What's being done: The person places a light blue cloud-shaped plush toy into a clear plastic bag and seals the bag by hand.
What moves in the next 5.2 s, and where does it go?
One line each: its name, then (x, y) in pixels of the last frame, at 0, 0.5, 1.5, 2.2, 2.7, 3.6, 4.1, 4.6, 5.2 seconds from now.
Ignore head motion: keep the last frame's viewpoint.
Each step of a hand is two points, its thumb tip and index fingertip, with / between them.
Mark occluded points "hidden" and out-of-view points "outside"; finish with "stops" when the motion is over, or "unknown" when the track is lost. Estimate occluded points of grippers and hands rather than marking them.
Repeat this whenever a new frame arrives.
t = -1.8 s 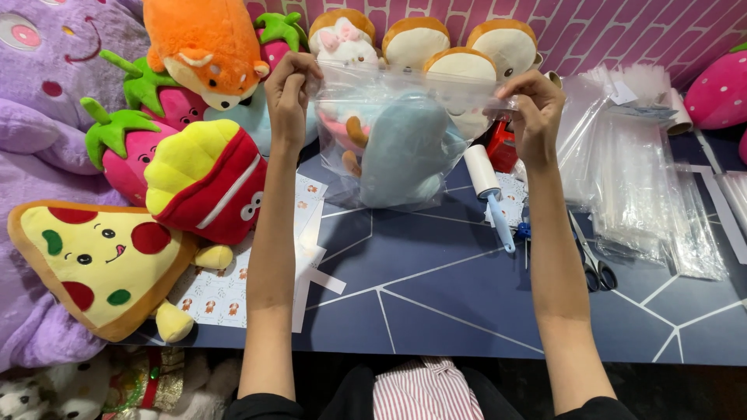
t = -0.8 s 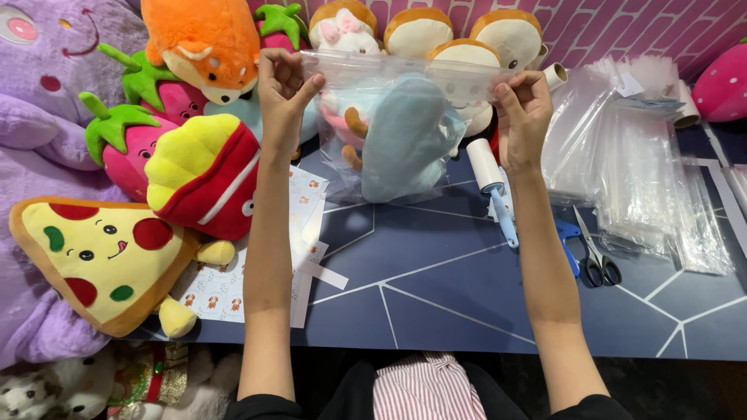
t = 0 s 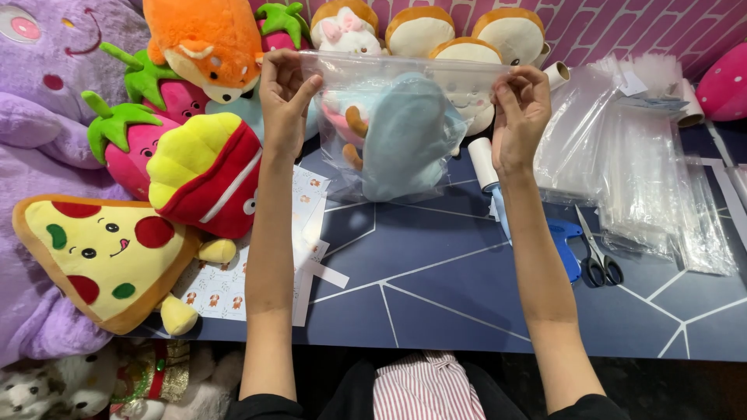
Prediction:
left hand: (320, 77)/(297, 60) (321, 74)/(299, 56) (303, 70)/(292, 61) (308, 68)/(306, 65) (308, 71)/(312, 71) (325, 96)/(315, 94) (325, 92)/(310, 87) (303, 109)/(315, 104) (331, 94)/(296, 91)
right hand: (498, 83)/(513, 74) (489, 88)/(516, 67) (495, 78)/(497, 70) (495, 83)/(491, 81) (493, 82)/(489, 86) (504, 95)/(488, 101) (496, 97)/(489, 93) stops

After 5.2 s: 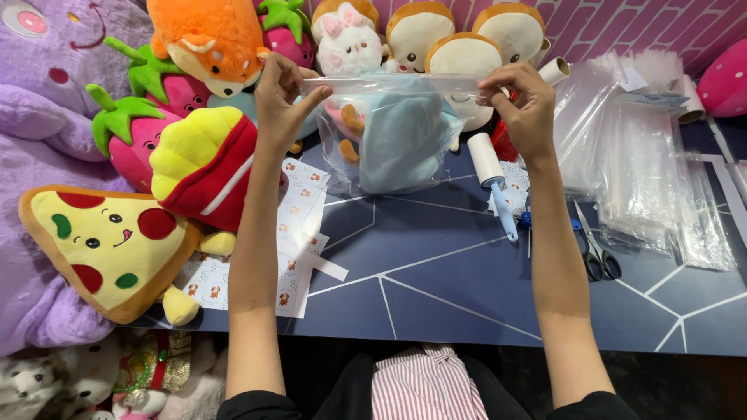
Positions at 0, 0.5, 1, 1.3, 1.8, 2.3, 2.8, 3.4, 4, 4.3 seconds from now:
left hand: (331, 87)/(297, 83) (329, 89)/(324, 86) (328, 99)/(323, 92) (322, 96)/(317, 95) (372, 77)/(371, 52) (433, 106)/(429, 82) (424, 90)/(416, 80) (428, 91)/(424, 66) (386, 85)/(385, 88) (381, 83)/(386, 91)
right hand: (489, 90)/(482, 86) (498, 87)/(492, 86) (499, 80)/(492, 81) (491, 81)/(486, 83) (491, 90)/(484, 92) (481, 89)/(475, 91) (476, 72)/(468, 75) (481, 73)/(474, 74) (480, 77)/(474, 62) (478, 82)/(469, 75)

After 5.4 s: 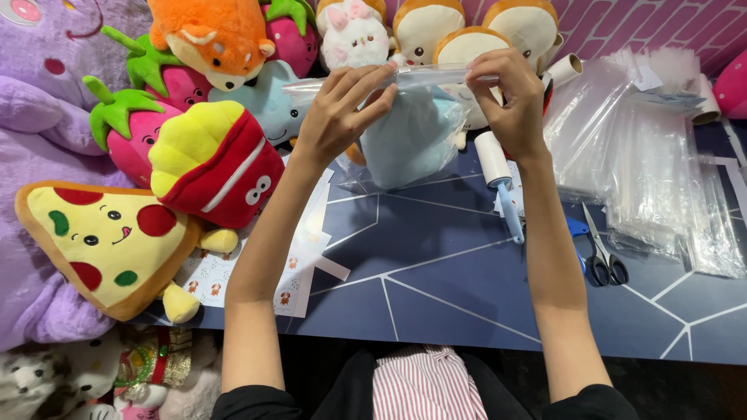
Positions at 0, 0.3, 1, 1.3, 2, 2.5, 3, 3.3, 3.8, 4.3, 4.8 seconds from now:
left hand: (383, 86)/(390, 93) (379, 92)/(387, 92) (409, 90)/(438, 71) (447, 81)/(428, 76) (432, 71)/(421, 78) stops
right hand: (473, 76)/(469, 80) (470, 79)/(467, 80) (473, 69)/(465, 57) (472, 71)/(464, 68) (518, 67)/(528, 37) (534, 121)/(529, 129) (534, 116)/(535, 119) (524, 131)/(520, 139) (527, 142)/(524, 147) (487, 109)/(487, 107) (446, 87)/(485, 44)

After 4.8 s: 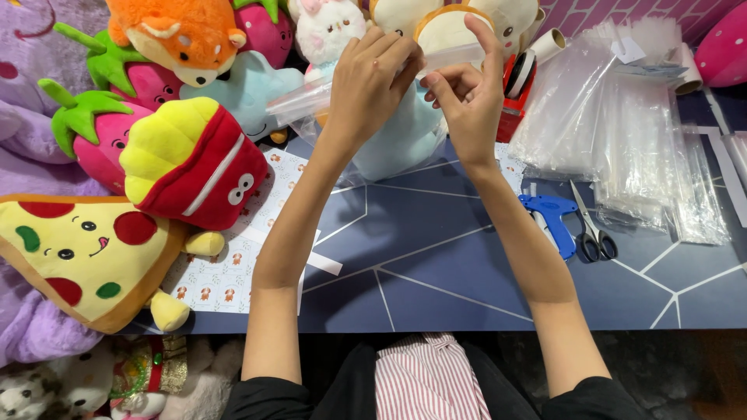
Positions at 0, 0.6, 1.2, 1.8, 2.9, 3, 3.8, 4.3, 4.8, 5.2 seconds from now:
left hand: (414, 54)/(407, 65) (421, 53)/(409, 64) (416, 49)/(404, 62) (419, 54)/(411, 64) (348, 83)/(347, 56) (333, 85)/(334, 56) (303, 85)/(308, 83) (291, 112)/(312, 110) (329, 85)/(302, 102) (325, 88)/(316, 84)
right hand: (429, 72)/(467, 25) (430, 72)/(451, 68) (429, 77)/(421, 57) (434, 61)/(440, 29) (448, 56)/(455, 58) (452, 56)/(457, 59) (446, 60)/(452, 63) stops

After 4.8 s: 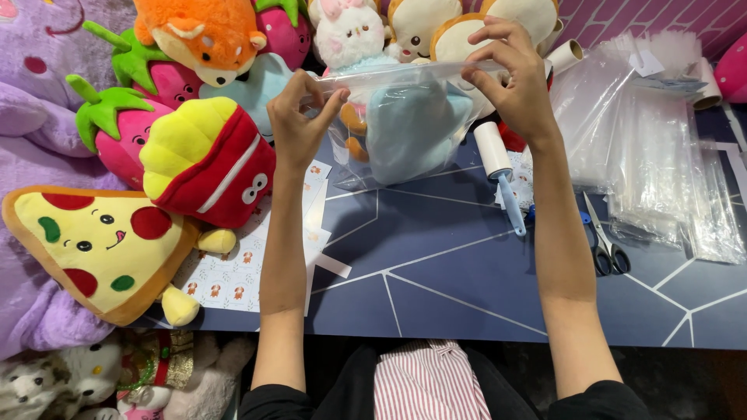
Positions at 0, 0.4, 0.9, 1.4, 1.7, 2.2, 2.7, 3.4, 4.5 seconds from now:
light blue cloud plush toy: (414, 126) (413, 127) (418, 128) (414, 127) (414, 128) (412, 130) (410, 129) (406, 128) (392, 133)
clear plastic bag: (400, 120) (399, 120) (403, 122) (401, 121) (401, 122) (398, 124) (397, 123) (394, 121) (383, 126)
left hand: (347, 89)/(319, 105) (342, 92)/(334, 88) (346, 100)/(346, 90) (324, 107)/(345, 109) (311, 125)/(341, 124) (314, 116)/(338, 116) (346, 98)/(320, 108) (332, 88)/(327, 87) (327, 88)/(317, 94)
right hand: (462, 67)/(468, 69) (462, 67)/(467, 67) (469, 67)/(474, 69) (465, 69)/(469, 71) (464, 69)/(468, 71) (459, 69)/(465, 72) (458, 69)/(464, 73) (455, 64)/(458, 65) (542, 111)/(539, 136)

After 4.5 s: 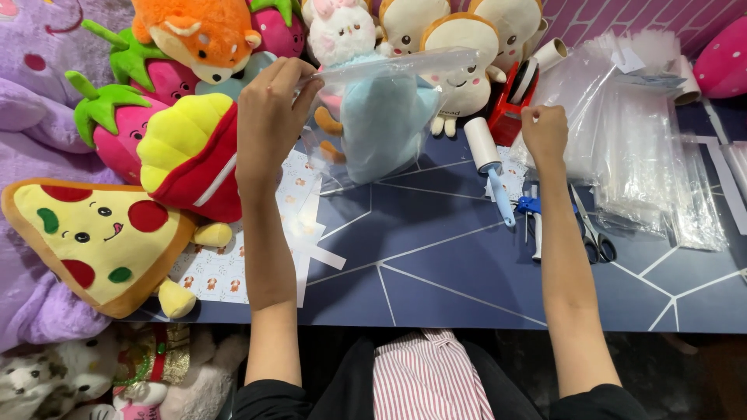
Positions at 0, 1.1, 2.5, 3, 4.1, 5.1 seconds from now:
light blue cloud plush toy: (382, 123) (366, 118) (373, 118) (371, 118) (363, 137) (357, 141)
clear plastic bag: (372, 115) (357, 108) (364, 109) (362, 109) (357, 122) (352, 124)
left hand: (319, 79)/(309, 85) (299, 96)/(296, 94) (310, 97)/(306, 96) (303, 98)/(300, 95) (312, 108)/(308, 103) (301, 111)/(302, 114)
right hand: (528, 106)/(527, 131) (511, 122)/(509, 127) (514, 124)/(513, 131) (515, 129)/(516, 135) (337, 115)/(352, 82) (329, 113)/(341, 72)

